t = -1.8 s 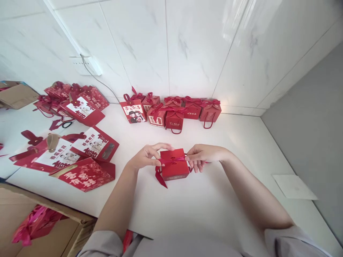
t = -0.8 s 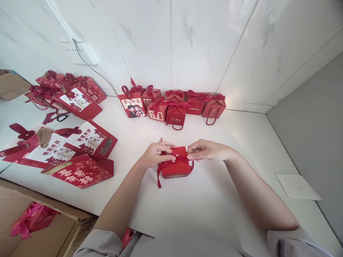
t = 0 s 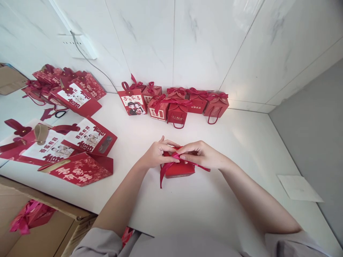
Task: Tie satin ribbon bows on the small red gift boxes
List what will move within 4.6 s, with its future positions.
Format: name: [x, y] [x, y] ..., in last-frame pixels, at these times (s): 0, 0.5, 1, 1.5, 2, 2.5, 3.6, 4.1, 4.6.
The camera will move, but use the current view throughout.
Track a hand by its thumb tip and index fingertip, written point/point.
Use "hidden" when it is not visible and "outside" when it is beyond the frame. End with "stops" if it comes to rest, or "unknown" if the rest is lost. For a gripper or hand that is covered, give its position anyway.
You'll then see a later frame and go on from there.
left hand: [180, 162]/[181, 158] [179, 162]/[181, 158] [180, 159]/[180, 160] [179, 159]/[178, 160] [179, 158]/[172, 156] [179, 158]/[173, 155] [176, 151]/[172, 156] stops
right hand: [182, 157]/[174, 158] [183, 158]/[173, 157] [183, 159]/[174, 158] [183, 159]/[185, 158] [183, 153]/[180, 157] [180, 153]/[179, 157] [180, 156]/[180, 157] [181, 151]/[179, 152] [181, 159]/[180, 161]

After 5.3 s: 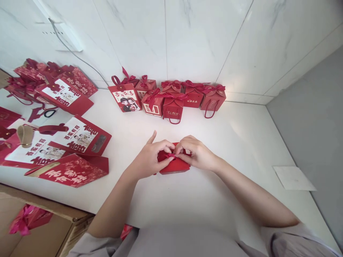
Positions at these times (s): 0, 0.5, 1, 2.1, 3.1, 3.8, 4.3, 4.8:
small red gift box: [174, 160] [176, 160] [176, 160] [172, 160] [171, 160] [169, 162] stops
crimson satin ribbon: [173, 154] [176, 156] [175, 157] [169, 157] [169, 157] [170, 159] [170, 162] [170, 163]
left hand: [171, 158]/[176, 153] [168, 157]/[173, 159] [169, 156]/[172, 159] [166, 156]/[164, 157] [158, 158]/[157, 164] [168, 167]/[164, 152] [165, 166]/[160, 163] [168, 173]/[159, 168]
right hand: [178, 155]/[178, 157] [178, 154]/[178, 157] [178, 154]/[178, 158] [172, 158]/[171, 157] [177, 155]/[180, 158] [185, 151]/[177, 151] [177, 160]/[177, 160] [177, 166]/[180, 163]

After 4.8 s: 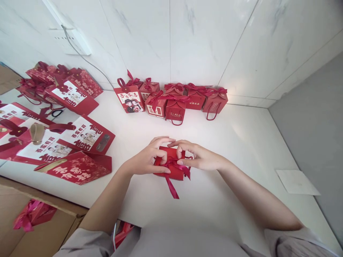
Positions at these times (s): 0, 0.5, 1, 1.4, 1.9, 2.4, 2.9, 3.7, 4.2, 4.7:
small red gift box: [170, 163] [170, 164] [173, 160] [173, 159] [173, 159] [172, 157] [172, 157] [174, 154] stops
crimson satin ribbon: [172, 163] [172, 165] [173, 160] [173, 158] [173, 157] [172, 157] [173, 156] [174, 152] stops
left hand: [170, 172]/[161, 168] [172, 173]/[162, 167] [175, 168]/[163, 160] [170, 161]/[164, 162] [168, 153]/[163, 159] [165, 153]/[163, 158] [167, 155]/[161, 162] [167, 148]/[162, 157] stops
right hand: [179, 165]/[181, 163] [178, 167]/[181, 165] [180, 158]/[187, 160] [181, 156]/[183, 160] [182, 152]/[187, 160] [183, 152]/[185, 159] [183, 153]/[187, 159] [190, 151]/[193, 155] [189, 156]/[192, 154] [184, 164]/[192, 171]

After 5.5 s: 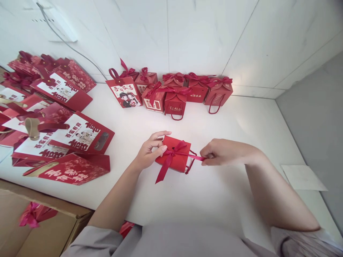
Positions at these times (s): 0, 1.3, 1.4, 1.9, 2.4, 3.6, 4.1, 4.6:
left hand: [166, 146]/[160, 157] [165, 146]/[160, 156] [165, 147]/[159, 155] [163, 145]/[161, 155] [166, 147]/[160, 155] [172, 149]/[173, 151] [159, 143]/[160, 146] [166, 152]/[161, 156]
right hand: [207, 163]/[214, 164] [185, 147]/[189, 155] [186, 147]/[190, 155] [186, 145]/[191, 153] [186, 147]/[191, 152] [201, 148]/[200, 153] [212, 153]/[208, 152] [195, 151]/[206, 159]

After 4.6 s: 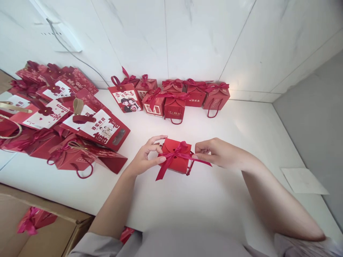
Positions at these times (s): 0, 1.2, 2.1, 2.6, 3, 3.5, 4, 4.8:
small red gift box: [176, 156] [174, 159] [177, 158] [178, 159] [179, 158] [176, 148] [173, 148] [175, 154]
crimson satin ribbon: [175, 153] [175, 156] [179, 156] [179, 157] [180, 156] [179, 148] [174, 148] [178, 153]
left hand: [166, 156]/[161, 160] [159, 151]/[154, 148] [167, 168]/[162, 182] [165, 177]/[159, 175] [171, 164]/[168, 163] [168, 144]/[163, 152] [171, 147]/[159, 149] [176, 151]/[174, 151]
right hand: [194, 155]/[205, 162] [185, 148]/[183, 145] [184, 148]/[188, 157] [184, 146]/[180, 154] [185, 144]/[183, 151] [174, 173]/[173, 176] [180, 175]/[169, 178] [181, 147]/[182, 146]

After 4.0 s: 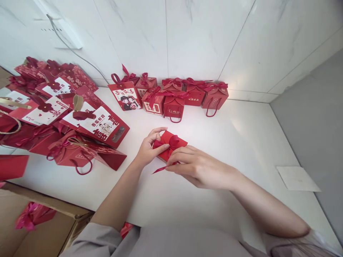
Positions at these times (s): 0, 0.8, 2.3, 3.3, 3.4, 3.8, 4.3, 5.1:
left hand: [169, 144]/[157, 146] [174, 148]/[172, 148] [165, 145]/[160, 155] stops
right hand: [178, 171]/[167, 173] [179, 144]/[180, 143] [191, 154]/[199, 162] [191, 155]/[197, 163] [192, 155]/[196, 162] [203, 160]/[210, 165] [184, 140]/[182, 144] [185, 144]/[190, 151]

